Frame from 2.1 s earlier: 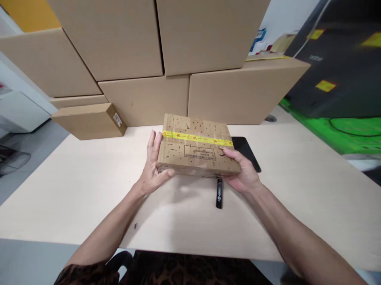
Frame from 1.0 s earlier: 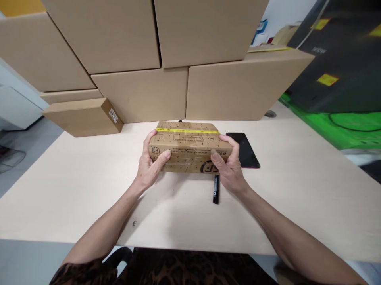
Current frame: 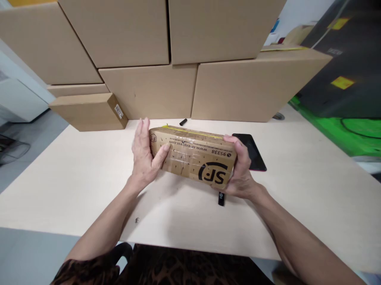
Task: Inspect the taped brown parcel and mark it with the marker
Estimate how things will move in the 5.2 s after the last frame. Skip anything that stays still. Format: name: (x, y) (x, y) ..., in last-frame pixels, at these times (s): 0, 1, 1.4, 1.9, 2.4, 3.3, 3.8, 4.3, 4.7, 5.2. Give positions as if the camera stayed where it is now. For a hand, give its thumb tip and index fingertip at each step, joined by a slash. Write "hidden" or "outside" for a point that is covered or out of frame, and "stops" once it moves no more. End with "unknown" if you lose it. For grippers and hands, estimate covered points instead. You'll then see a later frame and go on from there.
brown parcel with yellow tape: (192, 158) (188, 156) (190, 158) (196, 155) (202, 147) (198, 154) (199, 133) (199, 138) (194, 133) (188, 123)
left hand: (170, 151)/(150, 120) (192, 174)/(209, 173) (181, 168)/(195, 158) (174, 157)/(177, 137) (173, 162)/(155, 129) (156, 138)/(172, 138) (158, 137)/(177, 138) (167, 157)/(162, 126) (163, 169)/(162, 126) (170, 153)/(148, 121)

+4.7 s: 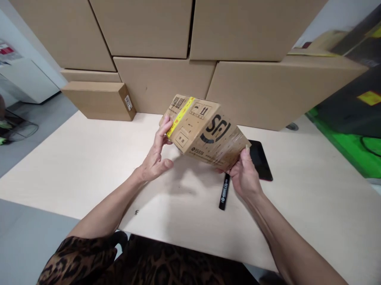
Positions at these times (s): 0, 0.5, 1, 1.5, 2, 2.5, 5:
brown parcel with yellow tape: (204, 133) (199, 122) (206, 137) (215, 136) (210, 141) (214, 157) (214, 135)
left hand: (170, 166)/(173, 122) (177, 150)/(159, 115) (174, 142)/(169, 125) (180, 146)/(177, 130) (178, 146)/(182, 128) (166, 136)/(183, 138) (193, 170)/(180, 130)
right hand: (244, 146)/(228, 143) (258, 148)/(229, 144) (250, 164)/(247, 143) (229, 180)/(262, 149) (235, 161)/(256, 133) (223, 190)/(280, 148) (230, 157)/(222, 145)

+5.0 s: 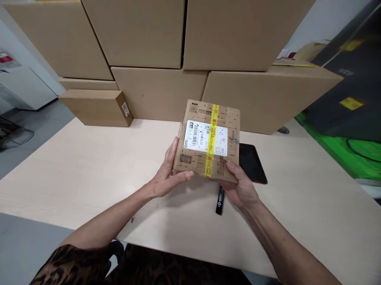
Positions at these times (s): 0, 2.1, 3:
brown parcel with yellow tape: (208, 140) (206, 160) (216, 149)
left hand: (189, 175)/(176, 136) (170, 144)/(181, 147) (175, 169)/(180, 138)
right hand: (225, 161)/(217, 150) (213, 183)/(227, 158) (227, 162)/(224, 148)

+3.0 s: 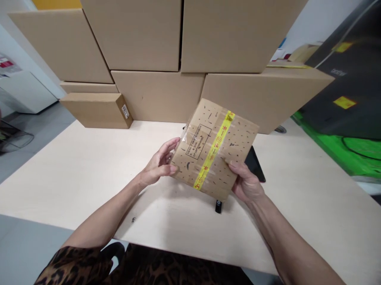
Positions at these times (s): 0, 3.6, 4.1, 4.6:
brown parcel with yellow tape: (214, 149) hidden (188, 142) (187, 142)
black marker: (218, 206) (295, 178) (289, 187) (219, 188)
right hand: (226, 161)/(222, 148) (241, 155)/(240, 156) (244, 162)/(241, 160) (225, 182)/(208, 179)

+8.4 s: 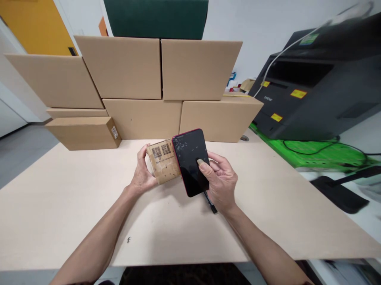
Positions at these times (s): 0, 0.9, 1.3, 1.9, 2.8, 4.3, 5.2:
brown parcel with yellow tape: (167, 161) (173, 157) (177, 157) (178, 158) (181, 157) (193, 152) (196, 144)
smartphone with red case: (192, 162) (204, 158) (227, 163) (227, 167) (228, 167) (231, 167) (231, 167)
left hand: (169, 178)/(148, 146) (170, 179)/(148, 145) (169, 176)/(148, 145) (170, 179)/(149, 145) (170, 179)/(149, 146) (162, 176)/(166, 152) (168, 183)/(166, 151)
right hand: (198, 162)/(202, 153) (211, 156)/(215, 150) (227, 157)/(234, 160) (230, 162)/(232, 164) (230, 164)/(235, 168) (213, 157)/(201, 159) (213, 165)/(207, 151)

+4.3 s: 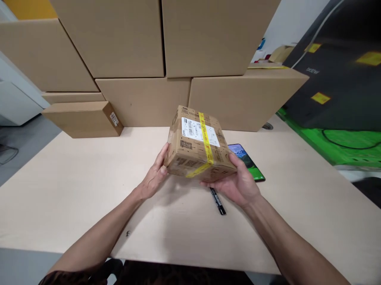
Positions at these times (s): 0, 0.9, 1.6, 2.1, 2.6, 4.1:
brown parcel with yellow tape: (199, 144) (204, 135) (200, 140) (202, 142) (194, 136) (196, 151)
left hand: (162, 171)/(167, 143) (168, 180)/(168, 142) (175, 178)/(167, 141) (171, 179)/(167, 141) (175, 177)/(159, 138) (174, 189)/(158, 142)
right hand: (225, 151)/(210, 152) (224, 162)/(218, 143) (218, 174)/(216, 142) (215, 173)/(210, 148) (229, 169)/(218, 142) (208, 172)/(225, 148)

